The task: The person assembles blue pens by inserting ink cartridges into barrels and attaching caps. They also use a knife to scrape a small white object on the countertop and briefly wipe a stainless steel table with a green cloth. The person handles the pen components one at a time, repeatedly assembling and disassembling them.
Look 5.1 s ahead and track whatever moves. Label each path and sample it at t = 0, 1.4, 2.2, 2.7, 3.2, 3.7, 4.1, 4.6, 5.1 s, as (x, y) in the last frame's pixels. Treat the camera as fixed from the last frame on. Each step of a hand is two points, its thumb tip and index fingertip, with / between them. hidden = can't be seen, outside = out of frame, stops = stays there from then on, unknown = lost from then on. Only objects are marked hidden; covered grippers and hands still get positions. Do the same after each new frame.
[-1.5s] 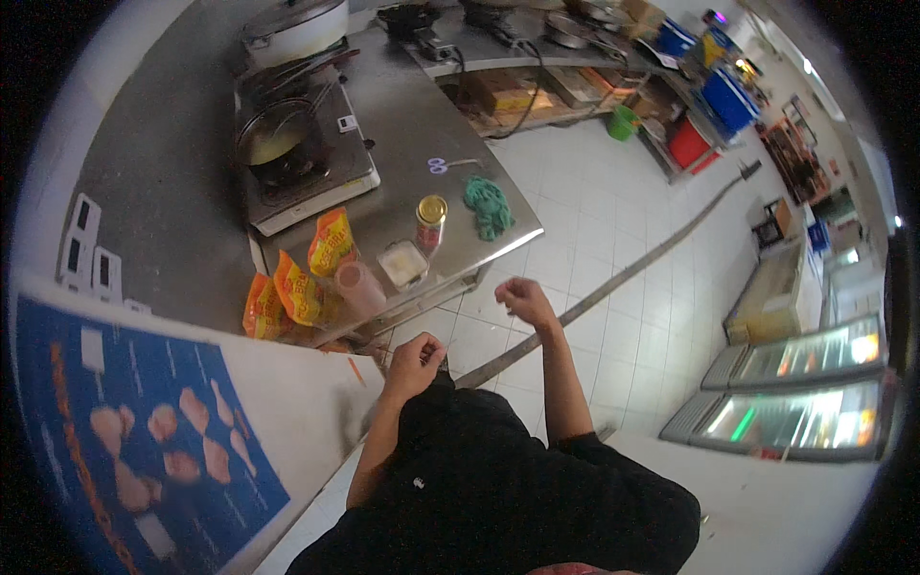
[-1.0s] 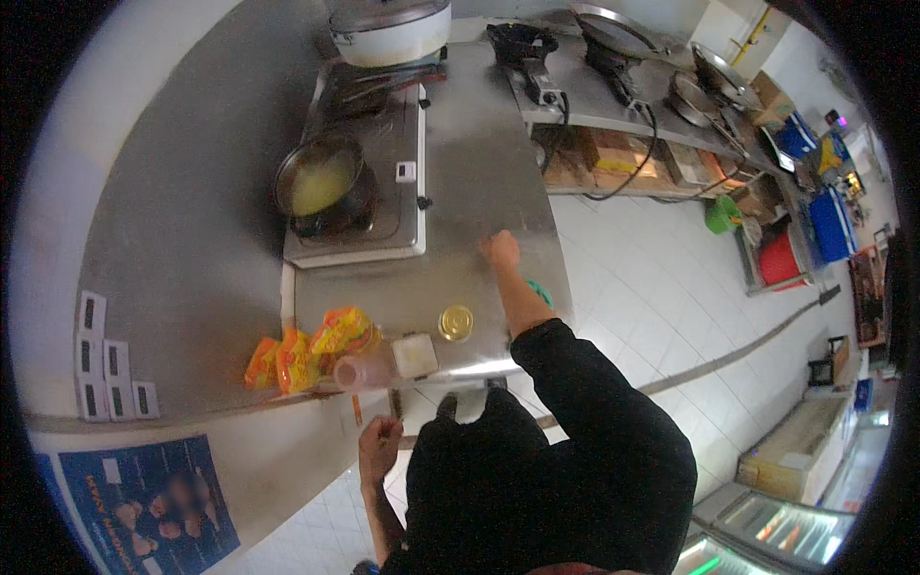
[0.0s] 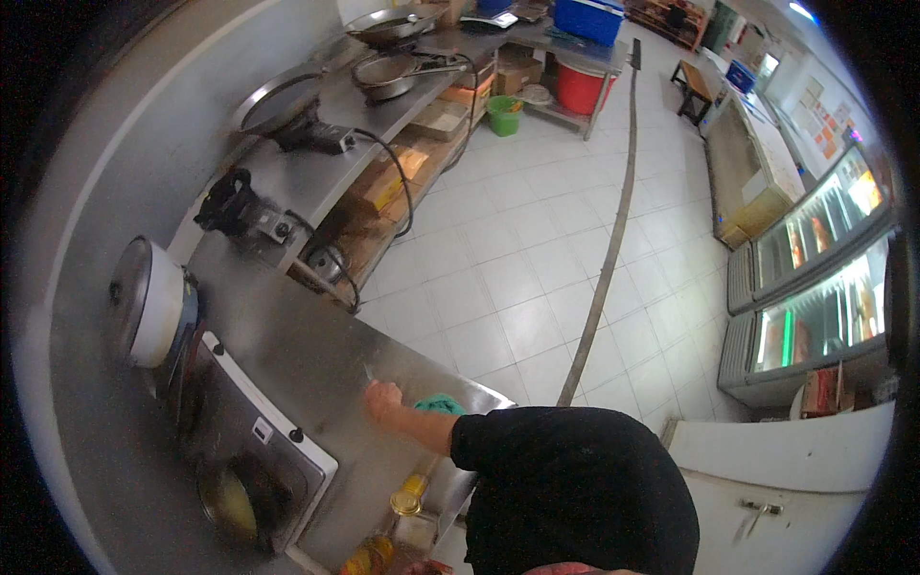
scissors with lavender handles: (371, 378) outside outside (530, 533) (396, 432) (361, 474) (344, 493) stops
left hand: (426, 566)/(425, 562) (479, 563)/(466, 561) (501, 553)/(478, 549) (497, 539)/(495, 536) (488, 557)/(485, 559) outside/(551, 574) (576, 553)/(579, 549) (614, 520)/(616, 511) (595, 538)/(598, 533)
right hand: (374, 399)/(378, 392) (534, 567)/(501, 535) (541, 555)/(518, 538) (549, 492)/(540, 477) (407, 400)/(408, 383) (357, 432)/(349, 429) (375, 503)/(368, 503) (372, 461)/(364, 462) (385, 434)/(380, 429)

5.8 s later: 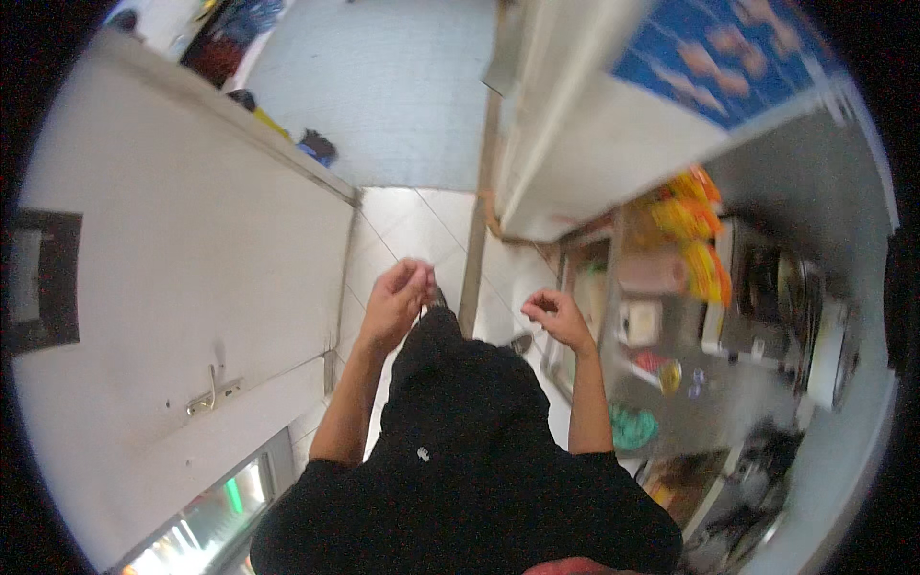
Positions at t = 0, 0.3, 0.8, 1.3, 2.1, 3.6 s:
thin dark ink cartridge: hidden (315, 276) (288, 109) (266, 34) outside outside
left hand: (422, 271)/(431, 273) (305, 242)/(312, 243) (272, 103)/(276, 101) (244, 67)/(248, 66) outside outside
right hand: (526, 310)/(526, 309) (467, 253)/(469, 246) (413, 115)/(415, 117) outside outside outside

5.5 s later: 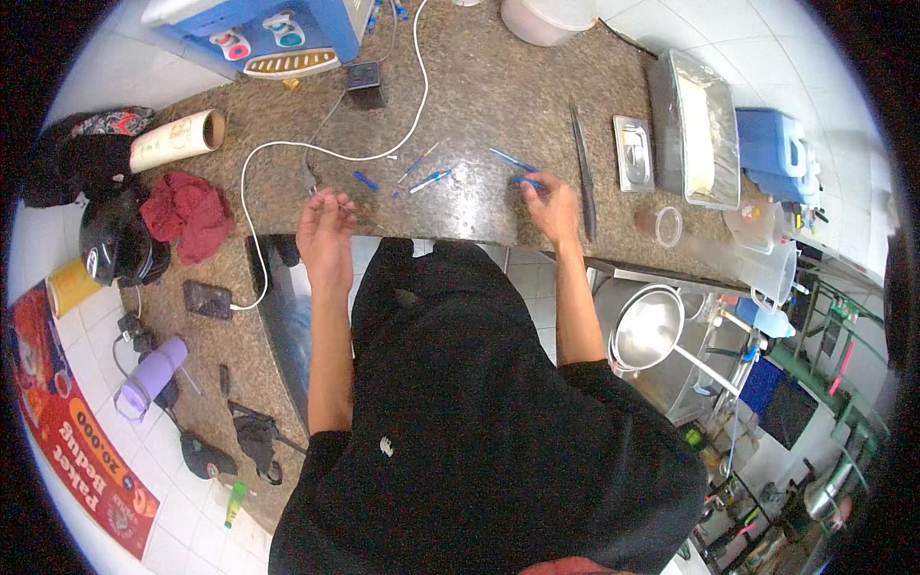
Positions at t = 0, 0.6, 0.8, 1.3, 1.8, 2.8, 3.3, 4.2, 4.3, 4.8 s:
thin dark ink cartridge: hidden (393, 196) (395, 193) (398, 202) (399, 200) (399, 186) (414, 175) (444, 180) (443, 178) (458, 184)
blue pen grip section: (528, 183) hidden hidden hidden hidden hidden (504, 166) (462, 187) (458, 184) (464, 191)
left hand: (329, 199)/(331, 190) (351, 179)/(354, 174) (347, 184)/(348, 176) (336, 198)/(336, 185) (340, 194)/(338, 181) (360, 178)/(365, 174) (380, 166)/(383, 162) (442, 174)/(442, 165) (443, 174)/(445, 163) (409, 167)/(416, 169)
right hand: (526, 185)/(531, 181) (504, 175)/(503, 169) (475, 194)/(472, 190) (453, 214)/(454, 208) (451, 212)/(453, 206) (506, 162)/(509, 149) (505, 183)/(509, 175) (457, 199)/(459, 187) (456, 200)/(457, 188) (469, 203)/(464, 195)

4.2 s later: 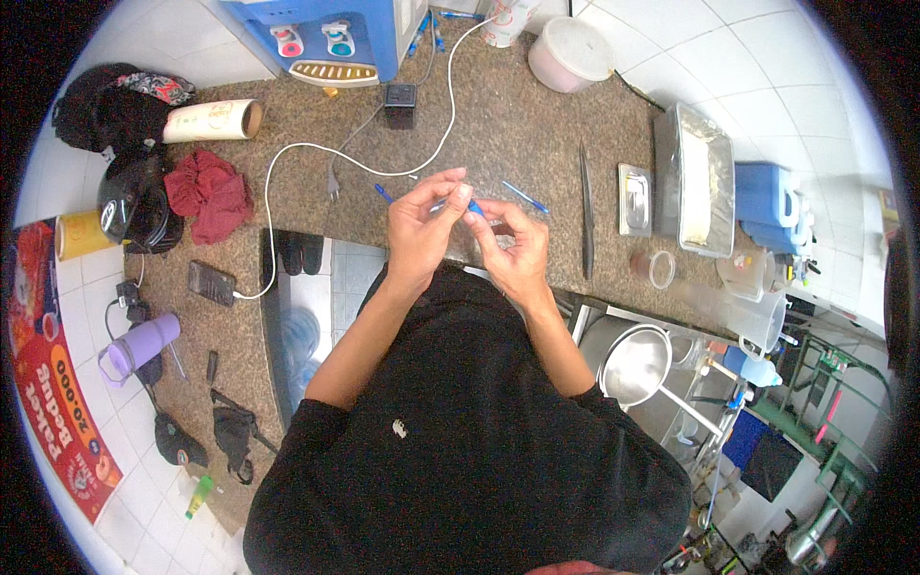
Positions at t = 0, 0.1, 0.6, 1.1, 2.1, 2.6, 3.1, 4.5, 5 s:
blue pen grip section: (476, 208) (473, 206) (476, 215) (522, 220) (479, 230) (481, 217) (488, 222) (495, 229) (486, 231)
clear pen barrel with blue clip: (448, 202) (448, 202) (448, 202) (442, 203) (460, 184) (463, 184) (464, 187) (463, 194) (460, 195)
left hand: (461, 192)/(462, 185) (462, 192)/(464, 184) (431, 184)/(437, 188) (437, 206)/(425, 199) (461, 184)/(452, 163) (467, 187)/(460, 170) (470, 191)/(467, 186) (469, 198)/(467, 192) (465, 202)/(465, 193)
right hand: (471, 216)/(474, 206) (471, 217)/(472, 208) (480, 225)/(475, 218) (522, 225)/(517, 213) (483, 240)/(477, 229) (485, 225)/(491, 214) (493, 211)/(492, 210) (500, 220)/(490, 234) (488, 221)/(478, 235)

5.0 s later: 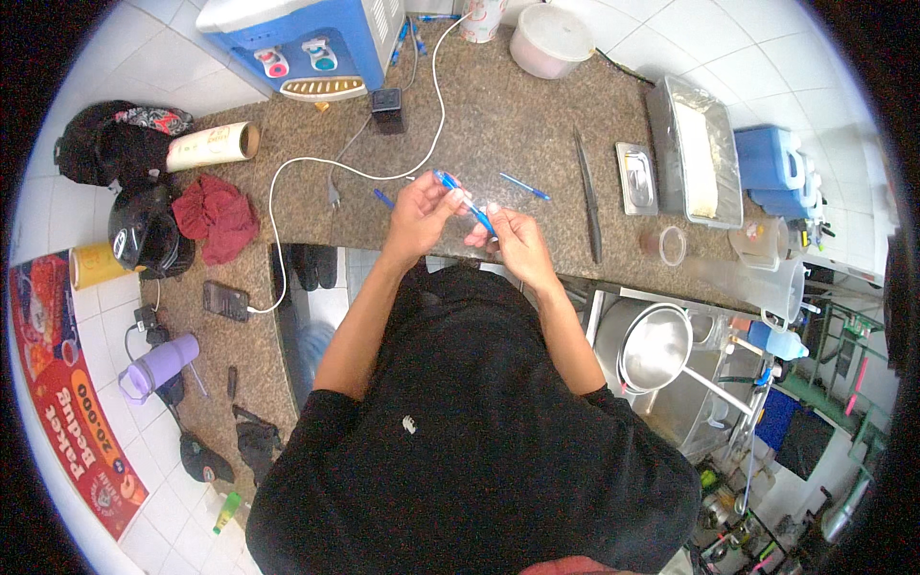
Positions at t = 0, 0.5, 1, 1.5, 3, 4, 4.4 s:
blue pen grip section: (484, 221) (495, 234) (483, 216) (491, 224) (479, 231) (488, 184) (508, 207)
clear pen barrel with blue clip: (454, 188) (463, 191) (464, 191) (476, 187) (481, 172) (539, 171) (523, 204)
left hand: (460, 194)/(459, 187) (467, 196)/(468, 191) (471, 197)/(471, 194) (484, 195)/(486, 192) (481, 175)/(480, 140) (448, 180)/(456, 181) (430, 210)/(430, 211)
right hand: (485, 211)/(477, 226) (489, 210)/(480, 231) (483, 226)/(481, 231) (499, 222)/(484, 235) (478, 206)/(466, 210) (509, 175)/(508, 170) (504, 205)/(507, 202)

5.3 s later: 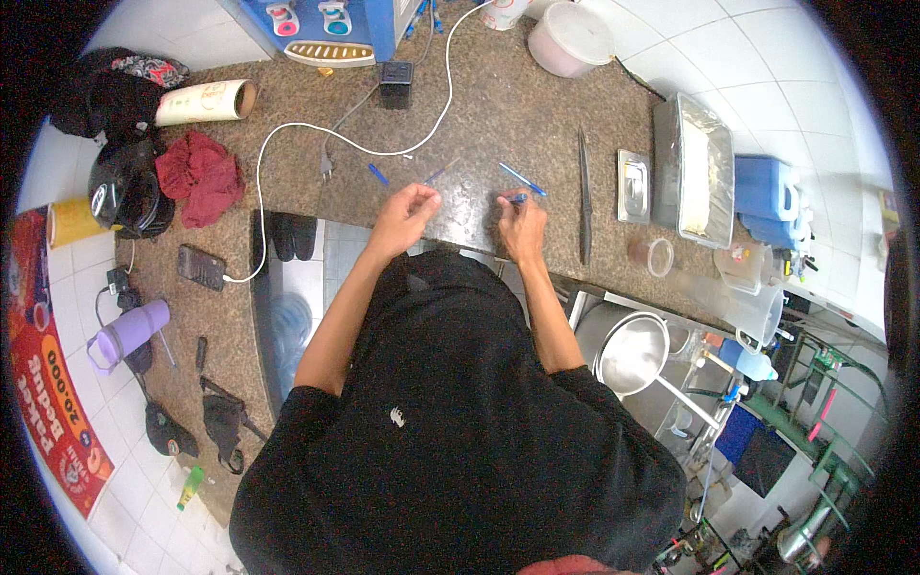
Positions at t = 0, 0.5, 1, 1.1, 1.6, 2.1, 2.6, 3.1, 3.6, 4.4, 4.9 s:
blue pen grip section: (507, 200) (508, 202) (490, 208) (491, 209) (499, 216) (508, 224) (514, 186) (509, 152) (510, 145) (496, 167) (499, 159)
clear pen barrel with blue clip: (520, 198) (517, 194) (498, 210) (502, 209) (493, 205) (483, 180) (471, 157) (463, 145) (462, 142) (479, 136) (477, 128)
left hand: (437, 200)/(434, 198) (451, 197)/(449, 191) (476, 177)/(479, 165) (484, 189)/(488, 174) (496, 194)/(496, 190) (469, 146)/(465, 156) (442, 134)/(449, 144) (431, 137)/(439, 144) (429, 135)/(439, 145) (467, 108)/(456, 113) (464, 101)/(454, 107)
right hand: (503, 199)/(506, 197) (498, 201)/(506, 200) (483, 206)/(488, 201) (485, 207)/(488, 202) (482, 212)/(487, 206) (501, 212)/(490, 200) (516, 213)/(510, 177) (533, 180)/(554, 147) (511, 181)/(546, 143) (539, 173)/(513, 168) (540, 183)/(509, 173)

